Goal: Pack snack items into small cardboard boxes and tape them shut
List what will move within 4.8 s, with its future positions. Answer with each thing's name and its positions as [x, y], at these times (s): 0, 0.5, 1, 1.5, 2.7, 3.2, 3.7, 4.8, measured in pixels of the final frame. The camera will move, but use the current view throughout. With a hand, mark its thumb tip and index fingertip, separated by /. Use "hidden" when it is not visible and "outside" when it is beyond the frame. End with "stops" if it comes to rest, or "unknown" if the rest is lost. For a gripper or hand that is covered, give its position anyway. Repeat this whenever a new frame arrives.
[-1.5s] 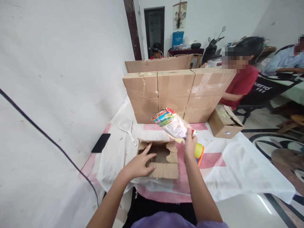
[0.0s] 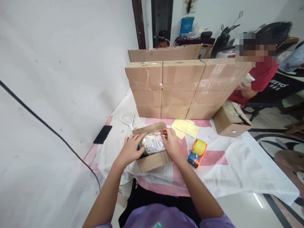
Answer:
small brown cardboard box: [153, 149] [151, 148] [151, 144] [151, 143] [152, 145] stops
orange and blue tape dispenser: [197, 153] [197, 153] [197, 153] [197, 153] [187, 167] [196, 164] [251, 190] [192, 165]
left hand: [143, 145]/[146, 134] [151, 150]/[149, 143] [144, 155]/[145, 145] [154, 153]/[150, 137] [176, 173]/[177, 168] [179, 186]/[178, 194] [130, 172]/[132, 172] [155, 166]/[151, 156]
right hand: [164, 135]/[161, 132] [167, 145]/[168, 136] [166, 142]/[169, 145] [165, 138]/[166, 134] [191, 166]/[182, 162] [212, 160]/[201, 164] [303, 209]/[273, 196] [197, 163]/[190, 157]

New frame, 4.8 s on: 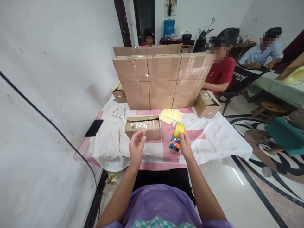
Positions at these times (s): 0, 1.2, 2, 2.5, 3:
small brown cardboard box: [143, 128] [144, 131] [138, 133] [201, 107] hidden
left hand: [146, 136]/[142, 131] [143, 131]/[136, 119] [132, 133]/[121, 126] [178, 109]/[175, 104] [163, 125]/[163, 127]
right hand: [180, 133]/[175, 132] [144, 119]/[145, 122] [148, 137]/[155, 121] [190, 123]/[213, 113] unknown

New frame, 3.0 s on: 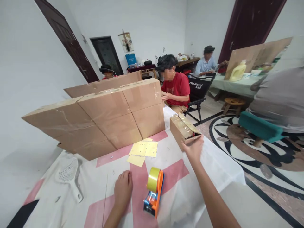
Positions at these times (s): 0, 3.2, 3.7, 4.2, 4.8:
small brown cardboard box: hidden [99, 206] [103, 204] [98, 204] [95, 213]
left hand: [129, 175]/[131, 176] [73, 183]/[89, 180] [84, 208]/[93, 194] [77, 192]/[75, 181] outside

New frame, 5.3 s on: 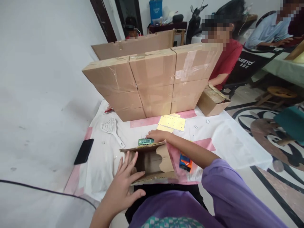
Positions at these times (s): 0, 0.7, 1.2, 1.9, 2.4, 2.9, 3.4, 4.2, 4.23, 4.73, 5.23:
orange and blue tape dispenser: [186, 162] [186, 162] [186, 162] [186, 162] [186, 162] [186, 162] [186, 162] [187, 155] stops
small brown cardboard box: [150, 164] [147, 162] [143, 168] [148, 170] [147, 172] [148, 168] [149, 158] stops
green and white drink carton: [146, 141] [162, 112] [141, 180] [140, 169] [140, 165] [143, 162] hidden hidden hidden hidden hidden
left hand: [145, 192]/[145, 172] [142, 192]/[143, 169] [134, 178]/[143, 173] [120, 176]/[125, 170] [125, 176]/[125, 159] [131, 203]/[130, 172] [143, 169]/[143, 155] [144, 165]/[144, 154] [143, 165]/[143, 154] [143, 153]/[145, 150] [144, 154]/[147, 153]
right hand: [154, 143]/[147, 139] [162, 115]/[159, 112] [158, 184]/[139, 164] [150, 169]/[139, 162] [146, 164]/[138, 160] [170, 160]/[164, 162] [171, 155]/[171, 143] [186, 153]/[186, 151] [186, 153]/[186, 151] [186, 153]/[190, 151] [187, 153]/[186, 151]

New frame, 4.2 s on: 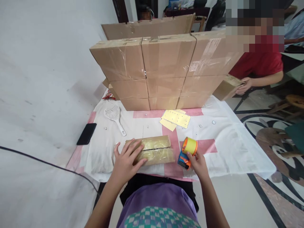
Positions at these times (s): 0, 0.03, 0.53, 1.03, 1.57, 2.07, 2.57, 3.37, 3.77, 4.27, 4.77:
orange and blue tape dispenser: [188, 153] [188, 153] [188, 153] [188, 153] [187, 153] [187, 161] [190, 164] [196, 171] [195, 160] [193, 149] [195, 149]
left hand: [144, 156]/[144, 146] [143, 156]/[144, 145] [144, 144]/[146, 141] [145, 146]/[147, 145] [146, 146]/[148, 141] [145, 158]/[148, 146] [185, 196]/[188, 197] [186, 194]/[188, 205] [151, 177]/[153, 184] [145, 172]/[141, 155] [144, 168]/[130, 151]
right hand: [187, 151]/[186, 149] [187, 151]/[186, 149] [187, 151]/[190, 150] [188, 151]/[187, 149] [187, 152]/[186, 149] [186, 159]/[183, 156] unknown

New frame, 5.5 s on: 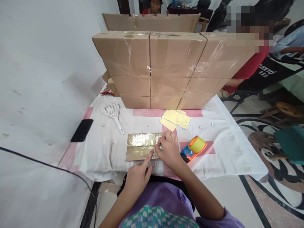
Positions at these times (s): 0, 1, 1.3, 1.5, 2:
small brown cardboard box: [146, 147] [169, 145] [260, 150] [264, 164] [243, 137]
left hand: [150, 164]/[150, 152] [142, 141]/[144, 141] [211, 120]/[213, 117] [225, 137]/[223, 132] [195, 132]/[195, 130]
right hand: [158, 143]/[159, 145] [185, 168]/[205, 138] [258, 172]/[298, 168] [259, 177]/[295, 184] [235, 144]/[265, 149]

